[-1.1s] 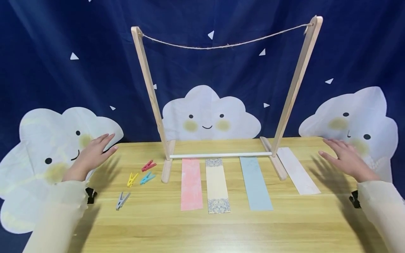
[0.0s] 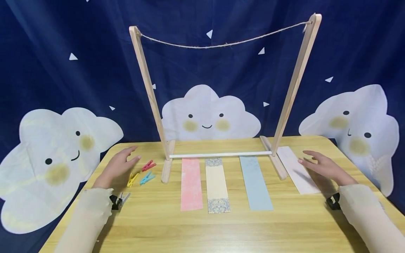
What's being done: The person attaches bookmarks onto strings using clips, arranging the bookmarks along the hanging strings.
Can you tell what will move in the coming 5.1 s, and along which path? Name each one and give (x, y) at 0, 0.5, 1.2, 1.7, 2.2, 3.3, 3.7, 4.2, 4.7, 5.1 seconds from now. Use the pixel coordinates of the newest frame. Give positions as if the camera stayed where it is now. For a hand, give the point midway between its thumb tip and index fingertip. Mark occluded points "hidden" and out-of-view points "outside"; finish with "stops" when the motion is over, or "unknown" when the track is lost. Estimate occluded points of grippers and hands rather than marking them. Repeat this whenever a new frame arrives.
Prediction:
pale pinkish-white bookmark: (298, 169) (298, 169) (298, 169) (298, 169) (296, 169) (298, 168) (302, 167) (307, 158) (321, 144) (321, 132)
red clothespin: (149, 166) (149, 166) (149, 166) (151, 164) (150, 164) (150, 161) (147, 159) (140, 157) (137, 146) (138, 138)
left hand: (136, 152) (144, 155) (149, 160) (151, 162) (151, 163) (153, 163) (150, 158) (141, 151) (135, 140) (136, 130)
right hand: (303, 156) (303, 160) (299, 165) (299, 167) (296, 167) (302, 163) (306, 162) (316, 155) (332, 144) (335, 136)

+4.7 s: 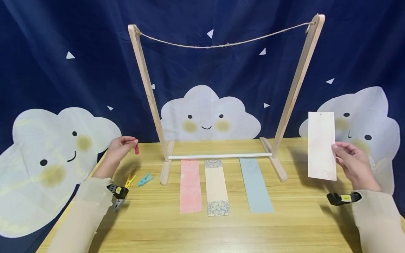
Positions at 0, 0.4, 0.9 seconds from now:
pale pinkish-white bookmark: (322, 145) (323, 134) (298, 124)
red clothespin: (136, 147) (137, 139) (148, 125)
left hand: (134, 141) (135, 131) (147, 117)
right hand: (334, 146) (337, 138) (312, 124)

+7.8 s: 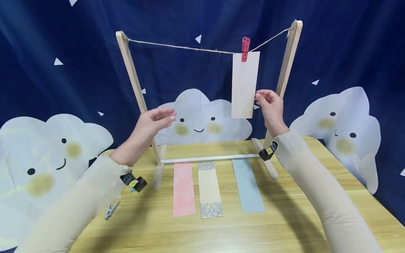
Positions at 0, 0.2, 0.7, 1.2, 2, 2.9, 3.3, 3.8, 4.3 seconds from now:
left hand: (172, 113) (166, 126) (153, 150) (144, 165) (135, 173) (136, 176) (137, 178) (140, 181) (143, 181)
right hand: (256, 92) (256, 95) (259, 114) (259, 143) (254, 168) (250, 175) (249, 178) stops

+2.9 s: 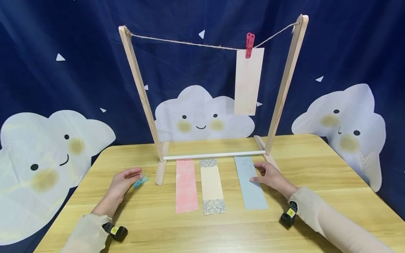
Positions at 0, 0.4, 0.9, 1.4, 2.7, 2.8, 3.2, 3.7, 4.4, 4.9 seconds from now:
light blue bookmark: (250, 182) (249, 182) (249, 182) (251, 181) (248, 182) (246, 179) (236, 162) (228, 145) (226, 125) (225, 111)
turquoise clothespin: (141, 182) (141, 183) (143, 178) (143, 179) (139, 178) (138, 177) (139, 166) (150, 144) (172, 114) (187, 87)
left hand: (139, 173) (140, 175) (143, 177) (146, 177) (141, 170) (140, 168) (139, 157) (151, 136) (174, 106) (189, 77)
right hand: (252, 173) (251, 175) (251, 178) (252, 176) (250, 175) (249, 173) (242, 159) (236, 144) (235, 125) (234, 112)

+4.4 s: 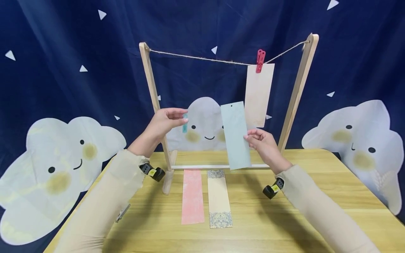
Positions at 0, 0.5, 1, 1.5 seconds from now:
light blue bookmark: (236, 136) (236, 122) (233, 111) (233, 103)
turquoise clothespin: (185, 123) (200, 97) (211, 72) (218, 56)
left hand: (185, 115) (201, 88) (212, 59) (220, 41)
right hand: (244, 136) (244, 123) (241, 112) (241, 105)

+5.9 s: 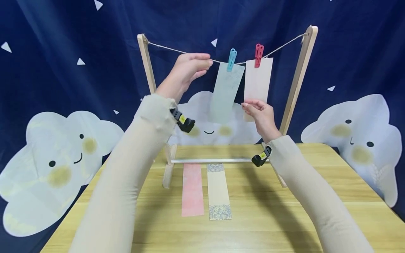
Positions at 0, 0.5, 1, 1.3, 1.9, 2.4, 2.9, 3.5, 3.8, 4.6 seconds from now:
left hand: (210, 59) (186, 112) (163, 145) (152, 156) (131, 168) (124, 173) (126, 178) (129, 179) (132, 178) (136, 177)
right hand: (244, 102) (247, 117) (241, 141) (232, 160) (226, 177) (224, 180) (223, 182) (219, 183) (219, 186) (222, 186)

